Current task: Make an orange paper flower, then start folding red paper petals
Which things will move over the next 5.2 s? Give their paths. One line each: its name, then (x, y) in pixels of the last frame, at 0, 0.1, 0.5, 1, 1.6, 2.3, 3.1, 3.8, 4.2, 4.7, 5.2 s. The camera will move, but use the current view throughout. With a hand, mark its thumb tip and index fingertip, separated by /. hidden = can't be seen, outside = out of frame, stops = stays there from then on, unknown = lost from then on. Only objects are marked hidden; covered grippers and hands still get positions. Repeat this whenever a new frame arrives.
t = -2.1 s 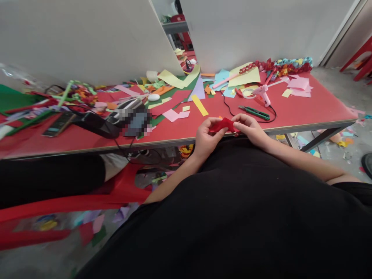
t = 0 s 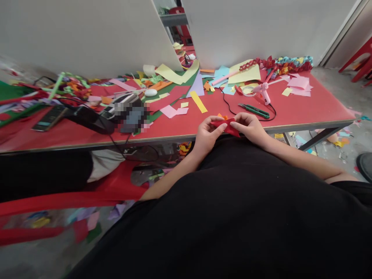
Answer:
red paper square: (227, 126) (227, 126) (226, 118) (227, 122) (224, 121) (226, 120) (226, 120) (226, 119) (226, 120) (226, 120) (225, 117)
left hand: (228, 124)/(223, 121) (228, 124)/(223, 121) (226, 123)/(219, 115) (221, 121)/(222, 112) (228, 125)/(221, 119) (227, 124)/(223, 121) (228, 123)/(223, 121) (228, 125)/(224, 123) (228, 126)/(224, 124) (228, 125)/(224, 124) (227, 123)/(223, 123)
right hand: (228, 123)/(234, 125) (228, 123)/(233, 124) (232, 120)/(232, 117) (230, 122)/(235, 119) (229, 123)/(229, 119) (226, 125)/(232, 124) (226, 126)/(232, 124) (226, 127)/(233, 125) (226, 128)/(233, 125) (225, 130)/(232, 126) (227, 126)/(233, 122)

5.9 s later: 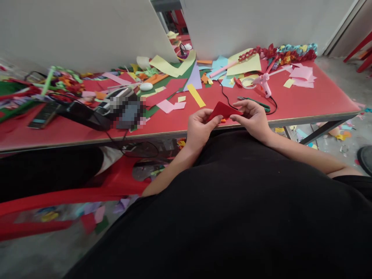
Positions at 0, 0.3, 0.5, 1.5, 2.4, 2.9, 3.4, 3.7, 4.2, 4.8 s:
red paper square: (223, 111) (223, 111) (220, 111) (224, 105) (220, 115) (221, 117) (225, 117) (225, 117) (215, 115) (220, 117)
left hand: (223, 116)/(219, 115) (221, 115)/(217, 115) (220, 115)/(214, 115) (194, 107)/(191, 108) (226, 122)/(222, 120) (226, 124)/(221, 128) (228, 123)/(224, 127) (228, 125)/(226, 125) (219, 123)/(214, 125) (228, 125)/(223, 125)
right hand: (228, 118)/(232, 107) (228, 117)/(230, 101) (229, 116)/(229, 99) (232, 109)/(233, 100) (227, 120)/(227, 111) (226, 126)/(224, 112) (230, 125)/(226, 104) (229, 125)/(226, 102) (236, 114)/(238, 90) (228, 123)/(227, 110)

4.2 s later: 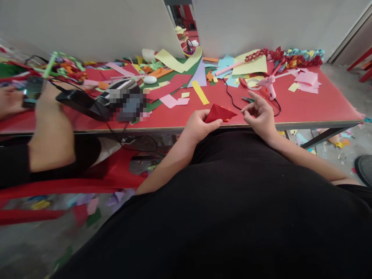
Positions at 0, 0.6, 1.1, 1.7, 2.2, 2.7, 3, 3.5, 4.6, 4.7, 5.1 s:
red paper square: (219, 113) (225, 116) (226, 116) (229, 113) (230, 111) (231, 113) (230, 115) (232, 116) (236, 116) (236, 116) (235, 113)
left hand: (223, 122)/(218, 123) (232, 125)/(227, 124) (225, 125)/(225, 123) (214, 122)/(212, 123) (225, 119)/(222, 118) (228, 117)/(224, 115) (227, 116)/(222, 114) (234, 121)/(229, 102) (238, 132)/(233, 106) (239, 132)/(234, 104) (232, 120)/(227, 118)
right hand: (240, 114)/(245, 90) (232, 123)/(232, 109) (232, 123)/(233, 109) (234, 120)/(235, 107) (234, 119)/(237, 112) (239, 113)/(237, 117) (237, 117)/(236, 118) (234, 120)/(234, 117) (239, 115)/(242, 115) (238, 116)/(241, 115) (236, 120)/(239, 116)

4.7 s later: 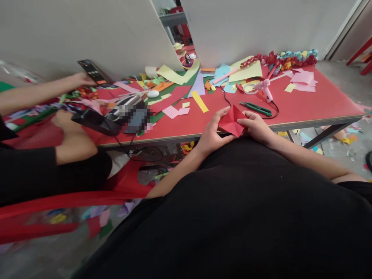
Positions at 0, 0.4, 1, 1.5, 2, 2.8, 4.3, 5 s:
red paper square: (233, 121) (232, 118) (230, 117) (226, 120) (227, 118) (229, 120) (229, 122) (227, 118)
left hand: (237, 136)/(230, 109) (230, 124)/(225, 123) (230, 126)/(226, 127) (232, 129)/(223, 107) (232, 123)/(226, 119) (232, 123)/(229, 122) (230, 130)/(227, 121) (228, 126)/(226, 118)
right hand: (235, 121)/(239, 119) (232, 124)/(237, 120) (230, 130)/(233, 127) (231, 127)/(231, 129) (230, 126)/(236, 118) (230, 125)/(236, 125) (236, 129)/(232, 117) (232, 126)/(234, 115)

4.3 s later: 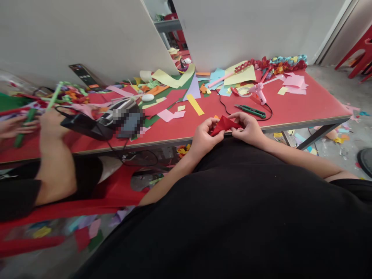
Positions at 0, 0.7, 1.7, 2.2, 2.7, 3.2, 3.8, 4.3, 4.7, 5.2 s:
red paper square: (224, 125) (222, 121) (225, 122) (229, 116) (228, 123) (225, 126) (226, 126) (227, 127) (229, 126) (231, 126)
left hand: (226, 132)/(222, 124) (223, 129)/(221, 120) (220, 131)/(220, 132) (214, 122)/(215, 121) (223, 123)/(223, 121) (223, 125)/(222, 122) (223, 127)/(222, 120) (218, 128)/(220, 122) (216, 129)/(221, 122) (221, 122)/(221, 122)
right hand: (231, 131)/(227, 119) (227, 128)/(229, 118) (226, 128)/(232, 131) (229, 121)/(233, 122) (230, 119)/(230, 126) (226, 129)/(228, 126) (230, 123)/(230, 124) (236, 127)/(233, 127) (239, 125)/(235, 120) (237, 123)/(236, 120)

